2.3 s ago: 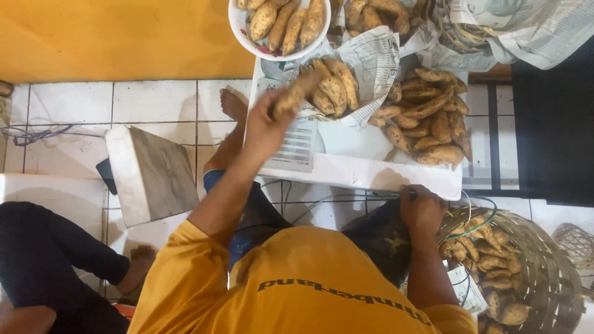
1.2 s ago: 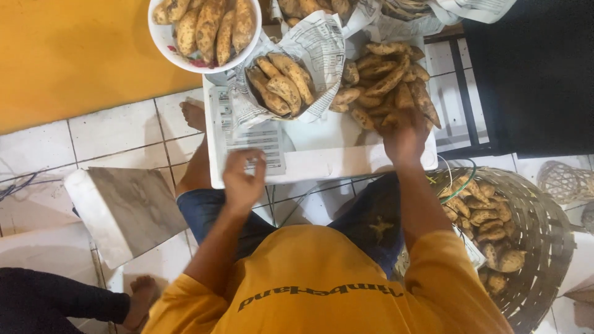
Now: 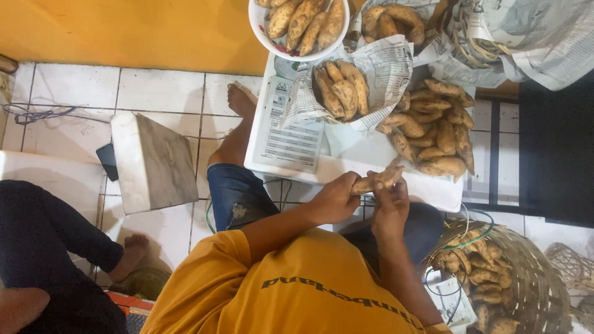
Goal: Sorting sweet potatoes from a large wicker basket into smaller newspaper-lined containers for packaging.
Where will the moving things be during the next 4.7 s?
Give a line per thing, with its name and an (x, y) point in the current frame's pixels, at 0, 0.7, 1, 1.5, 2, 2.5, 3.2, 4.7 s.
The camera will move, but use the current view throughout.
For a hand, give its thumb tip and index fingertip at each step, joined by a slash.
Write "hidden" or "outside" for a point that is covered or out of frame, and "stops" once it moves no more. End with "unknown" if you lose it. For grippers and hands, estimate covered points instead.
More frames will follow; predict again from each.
tapered sweet potato: (376, 182) (374, 202) (373, 185) (314, 34) (315, 9) (298, 19) stops
short sweet potato: hidden hidden hidden hidden hidden hidden (404, 131) (348, 196)
left hand: (356, 198)/(359, 184) (368, 221)/(369, 215) (374, 203)/(377, 181) (312, 55)/(307, 24) (322, 12)/outside (328, 153)/(329, 149) (326, 191)/(328, 186) (359, 213)/(359, 211)
right hand: (377, 182)/(388, 172) (418, 179)/(399, 201) (409, 168)/(389, 181) (405, 205)/(409, 201) (404, 198)/(404, 195) (395, 158)/(405, 145) (388, 139)/(402, 124) (359, 172)/(346, 175)

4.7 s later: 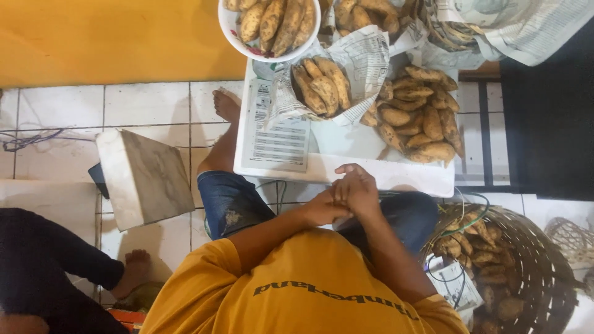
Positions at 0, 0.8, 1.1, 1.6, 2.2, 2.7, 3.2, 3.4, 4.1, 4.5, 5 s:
short sweet potato: (342, 193) outside outside (253, 23) stops
long slender sweet potato: (452, 132) (452, 132) (452, 132) (452, 132) (452, 132) (454, 125) (445, 159) (359, 183) (340, 199) (340, 198) (357, 181)
left hand: (354, 210)/(354, 207) (259, 0)/outside outside (277, 49)/(270, 40) (304, 187)/(305, 185) (319, 196)/(321, 194) (323, 190)/(324, 183) (332, 195)/(347, 171) (338, 212)/(332, 198) (333, 208)/(331, 204) (351, 210)/(348, 199)
right hand: (350, 168)/(337, 172) (407, 191)/(405, 190) (408, 192)/(407, 190) (428, 181)/(426, 181) (448, 128)/(461, 126) (445, 130)/(468, 120) (434, 160)/(441, 149) (361, 188)/(359, 173) (343, 188)/(354, 195) (341, 183)/(345, 205) (367, 167)/(377, 160)

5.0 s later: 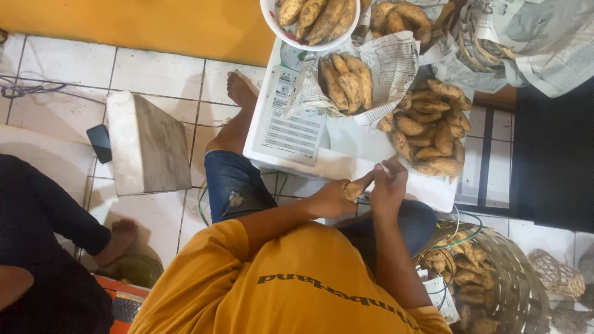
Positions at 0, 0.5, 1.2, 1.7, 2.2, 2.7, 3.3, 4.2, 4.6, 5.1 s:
long slender sweet potato: (367, 181) (364, 204) (363, 203) (364, 201) (372, 200) (324, 52) outside hidden hidden hidden
small pointed sweet potato: (401, 145) (401, 145) (401, 145) (401, 145) (401, 145) (401, 145) (401, 145) (401, 145) (399, 143) (359, 167)
left hand: (357, 209)/(354, 198) (356, 233)/(349, 227) (360, 228)/(354, 228) (360, 229)/(355, 226) (358, 224)/(356, 213) (325, 69)/(317, 59) (319, 2)/outside (311, 151)/(308, 136) (302, 177)/(302, 169) (319, 184)/(319, 170)
right hand: (379, 169)/(390, 164) (402, 172)/(384, 192) (384, 172)/(375, 190) (397, 171)/(379, 187) (421, 171)/(408, 180) (416, 198)/(415, 199) (416, 195)/(416, 196) (398, 163)/(411, 154) (395, 151)/(407, 152) (356, 180)/(359, 176)

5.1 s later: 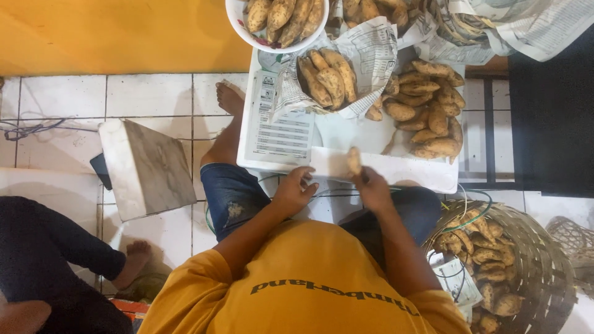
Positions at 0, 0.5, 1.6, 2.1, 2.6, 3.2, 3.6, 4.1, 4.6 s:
small pointed sweet potato: (355, 161) (333, 187) (345, 201) (281, 137) (221, 15) (239, 12) stops
small dark-handled knife: hidden (359, 186) hidden hidden (413, 186) (411, 188) (412, 186) (409, 185) hidden
left hand: (315, 185)/(314, 171) (334, 199)/(331, 185) (350, 221)/(351, 214) (288, 140)/(291, 139) (234, 20)/(223, 41) (225, 9)/(216, 9) (225, 123)/(208, 123) (219, 147)/(210, 150) (220, 145)/(211, 145)
right hand: (353, 176)/(356, 171) (344, 180)/(343, 178) (359, 164)/(349, 182) (434, 173)/(430, 183) (406, 181)/(411, 182) (406, 180)/(407, 185) (402, 180)/(409, 181) (402, 179)/(408, 180) (435, 154)/(445, 150)

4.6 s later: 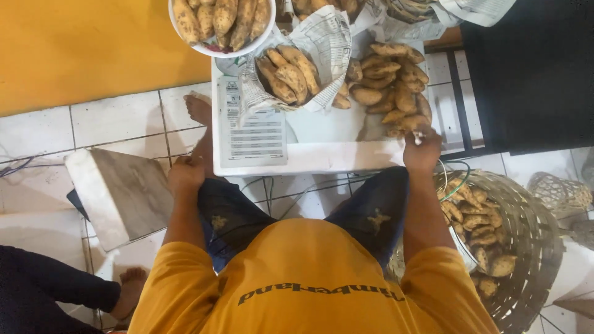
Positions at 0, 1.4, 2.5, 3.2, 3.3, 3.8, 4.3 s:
plump pointed sweet potato: (406, 99) (321, 183) (242, 131) (190, 21) (188, 21) (206, 34) (204, 40)
small dark-handled knife: hidden hidden (387, 172) (378, 174) stops
left hand: (198, 158)/(189, 159) (316, 194)/(314, 168) (235, 124)/(245, 130) (199, 16)/(188, 30) (196, 17)/(186, 31) (190, 18)/(187, 33) (191, 77)/(193, 84)
right hand: (410, 132)/(419, 128) (327, 175)/(324, 177) (381, 171)/(384, 169) (371, 171)/(374, 169) stops

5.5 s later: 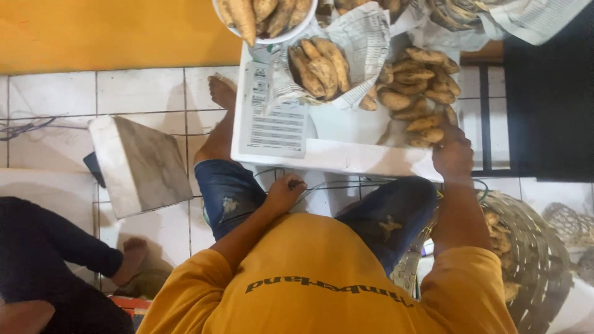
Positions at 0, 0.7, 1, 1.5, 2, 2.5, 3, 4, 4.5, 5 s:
thick pale sweet potato: (431, 136) (338, 174) (335, 181) (330, 188) (334, 181) (336, 181) (331, 189) (239, 25) hidden hidden
left hand: (305, 183)/(302, 181) (327, 189)/(336, 163) (328, 193)/(326, 180) (343, 209)/(337, 201) (346, 198)/(338, 192) (343, 200)/(339, 191) (352, 208)/(346, 198) (261, 33)/(236, 26) unknown
right hand: (433, 143)/(441, 125) (341, 178)/(344, 165) (333, 177)/(342, 174) (333, 168)/(334, 157) (340, 160)/(338, 156) (346, 156)/(345, 149) (329, 167)/(326, 159) (393, 175)/(392, 168) (389, 173)/(389, 170) (388, 174)/(387, 171)

